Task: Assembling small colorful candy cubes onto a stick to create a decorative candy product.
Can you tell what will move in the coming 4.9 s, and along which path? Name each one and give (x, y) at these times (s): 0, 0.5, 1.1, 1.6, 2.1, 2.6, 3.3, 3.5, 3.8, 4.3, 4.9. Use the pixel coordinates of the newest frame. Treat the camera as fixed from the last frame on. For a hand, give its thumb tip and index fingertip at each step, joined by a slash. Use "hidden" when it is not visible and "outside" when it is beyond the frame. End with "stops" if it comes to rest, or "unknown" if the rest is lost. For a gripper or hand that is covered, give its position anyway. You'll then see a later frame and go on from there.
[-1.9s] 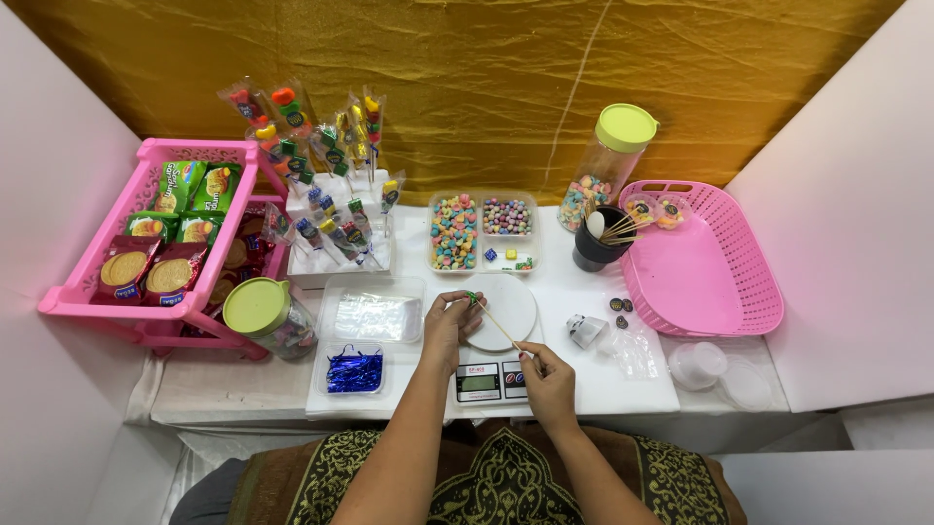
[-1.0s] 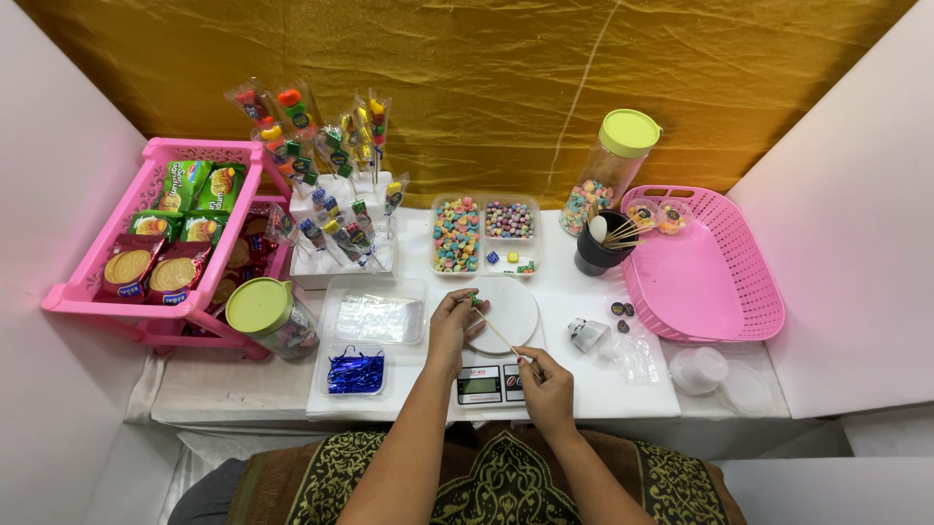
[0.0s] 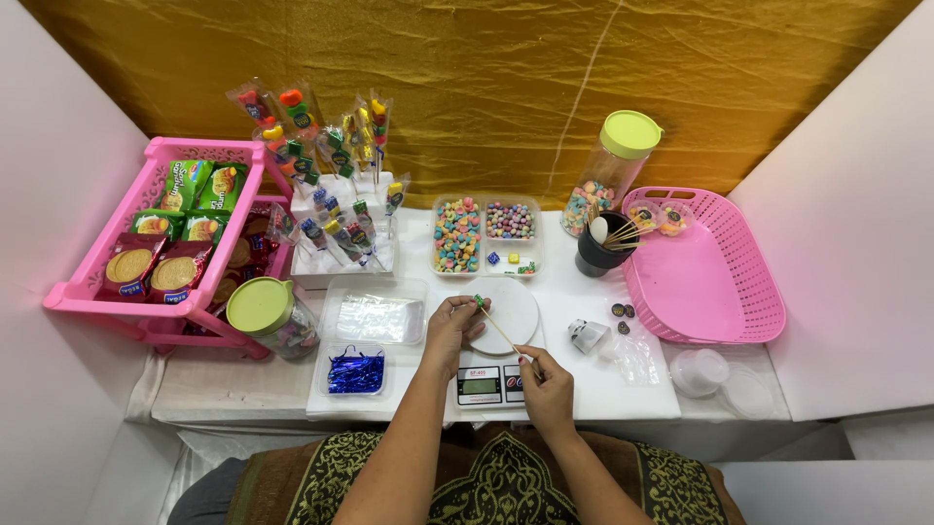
wooden skewer: (501, 332) (501, 331) (506, 333) (506, 334) (505, 334) (506, 333) (509, 332) (520, 326) (530, 323) (537, 323) (531, 328)
green candy cube: (480, 300) (485, 304) (493, 311) (492, 314) (495, 316) (495, 317) (498, 314) (510, 308) (525, 304) (531, 304) (523, 308)
left hand: (476, 302)/(471, 301) (482, 305)/(473, 306) (489, 312)/(480, 313) (489, 316)/(474, 311) (490, 314)/(474, 311) (492, 313)/(475, 312) (475, 301)/(474, 315) (468, 289)/(475, 314) (500, 279)/(510, 262) (537, 268)/(534, 267) (498, 267)/(503, 249)
right hand: (524, 361)/(514, 350) (523, 359)/(515, 346) (523, 358)/(515, 345) (522, 358)/(513, 345) (523, 358)/(514, 346) (521, 358)/(513, 347) (524, 357)/(517, 346) (531, 356)/(527, 345) (539, 355)/(535, 344) stops

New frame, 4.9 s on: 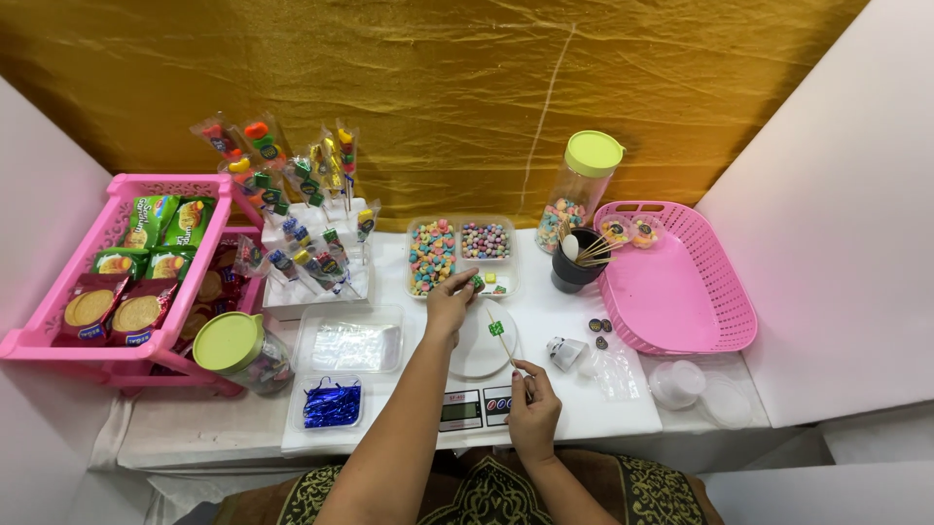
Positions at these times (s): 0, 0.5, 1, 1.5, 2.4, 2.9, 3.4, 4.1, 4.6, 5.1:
wooden skewer: (505, 347) (491, 355) stops
green candy cube: (496, 328) (479, 340) stops
green candy cube: (477, 281) (458, 322) (454, 324) (452, 323) (463, 330) stops
left hand: (472, 287)/(476, 268) (456, 330)/(457, 309) (451, 326)/(454, 313) (447, 320)/(444, 320) (460, 328)/(453, 321) (465, 331)/(458, 322) (456, 333)/(458, 317) (462, 334)/(461, 321) stops
right hand: (517, 375)/(512, 365) (510, 380)/(502, 372) stops

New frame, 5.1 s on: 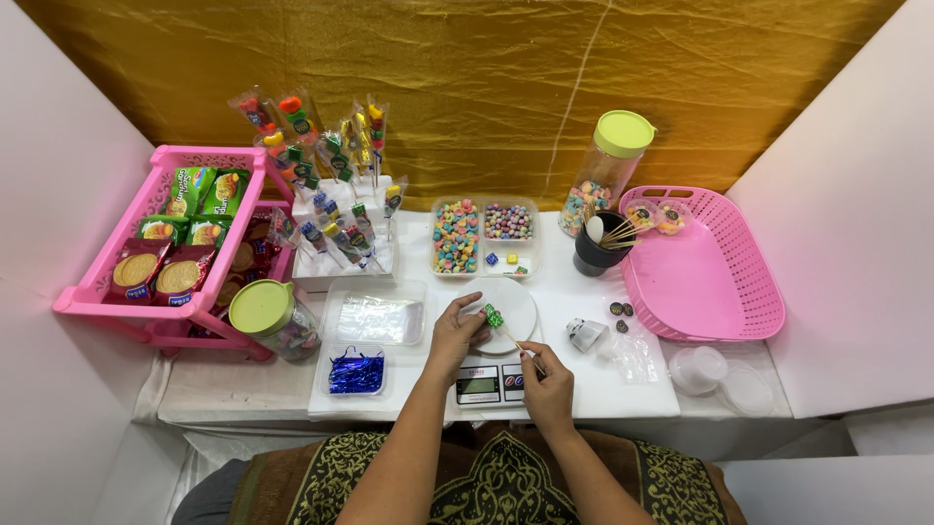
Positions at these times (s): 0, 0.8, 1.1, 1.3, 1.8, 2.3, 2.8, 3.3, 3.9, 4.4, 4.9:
green candy cube: hidden hidden hidden hidden hidden (485, 254) (468, 301) (467, 306) (475, 310) stops
left hand: (486, 314)/(480, 296) (487, 314)/(477, 299) (482, 308)/(479, 297) (466, 290)/(469, 285) (512, 272)/(509, 273) (486, 258)/(488, 254) (471, 306)/(464, 297) (465, 314)/(464, 300) (474, 314)/(473, 304) stops

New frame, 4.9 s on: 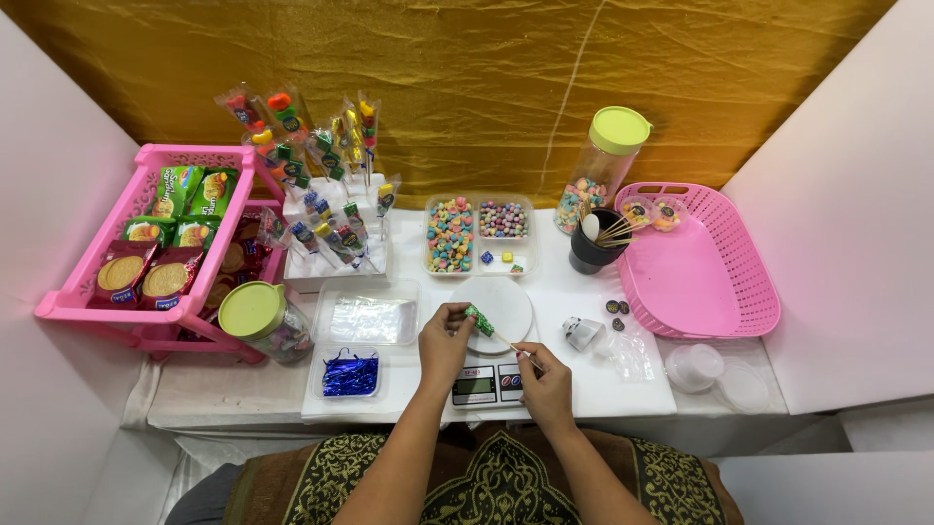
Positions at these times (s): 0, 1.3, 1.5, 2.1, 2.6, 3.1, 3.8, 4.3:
green candy cube: (486, 328) (488, 332) (489, 329) (504, 315) stops
green candy cube: (479, 319) (481, 324) (481, 322) (497, 307) stops
green candy cube: (471, 311) (475, 317) (474, 314) (491, 300) stops
wooden skewer: hidden hidden hidden hidden hidden (624, 227) (678, 222) (537, 336)
left hand: (472, 317)/(471, 308) (473, 326)/(474, 316) (469, 333)/(465, 306) (449, 364)/(443, 336) (436, 368)/(439, 347) (435, 370)/(439, 349) (435, 371)/(439, 349) (430, 369)/(432, 344)
right hand: (521, 356)/(511, 348) (522, 361)/(514, 347) (525, 359)/(517, 347) (532, 351)/(529, 337) (617, 265)/(623, 253) (639, 234)/(634, 224) (693, 225)/(697, 207) (545, 356)/(543, 325)

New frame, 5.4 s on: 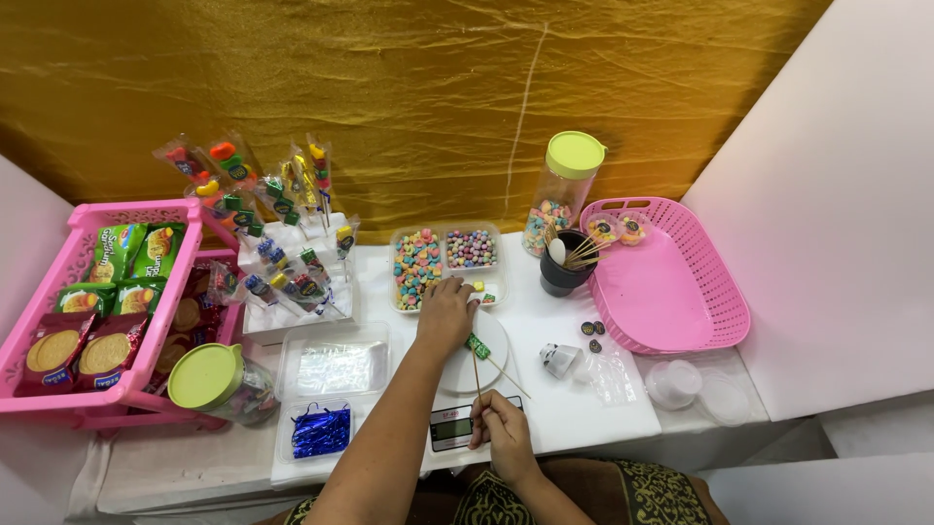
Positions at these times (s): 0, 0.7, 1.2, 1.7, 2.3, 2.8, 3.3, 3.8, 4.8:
wooden skewer: (477, 379) (476, 378) (476, 378) (466, 375) (461, 381) (455, 388) stops
blue candy cube: hidden hidden (463, 299) (432, 356) (414, 354) (413, 350) (418, 354) (421, 355) (431, 361)
left hand: (475, 301)/(471, 290) (470, 305)/(466, 297) (463, 306)/(470, 292) (444, 366)/(432, 347) (414, 364)/(410, 345) (408, 355)/(403, 352) (413, 358)/(407, 354) (416, 359)/(412, 356) (428, 362)/(423, 362)

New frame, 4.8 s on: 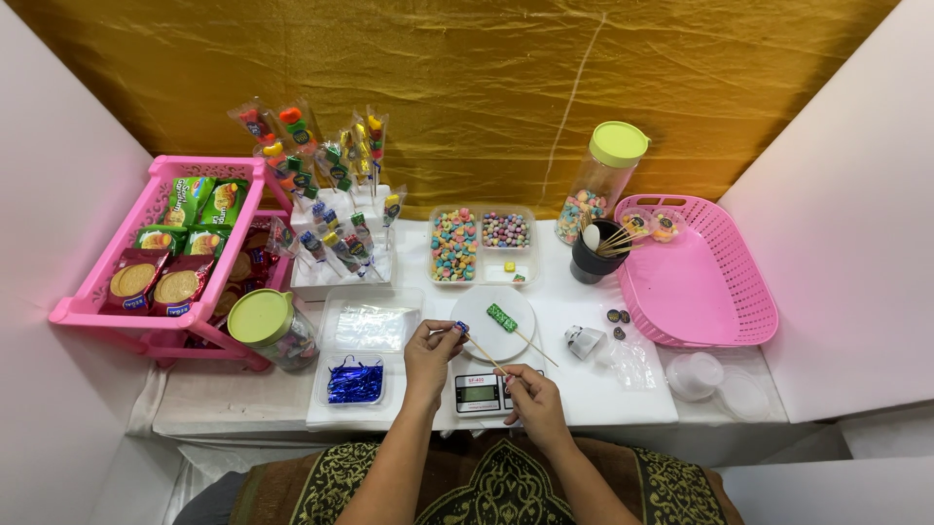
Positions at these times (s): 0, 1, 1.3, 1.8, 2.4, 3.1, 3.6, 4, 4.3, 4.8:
blue candy cube: (461, 328) (483, 341) (482, 340) (479, 338) (479, 337) (486, 332) (483, 335) stops
red-orange candy piece: hidden hidden hidden hidden hidden hidden hidden hidden (517, 269) (456, 300)
left hand: (459, 328)/(454, 328) (481, 341)/(470, 329) (484, 342)/(470, 325) (480, 340)/(465, 322) (481, 338)/(466, 323) (457, 315)/(455, 302) (525, 282)/(515, 278) (515, 282)/(516, 279) (518, 272)/(518, 270) (454, 306)/(460, 286)

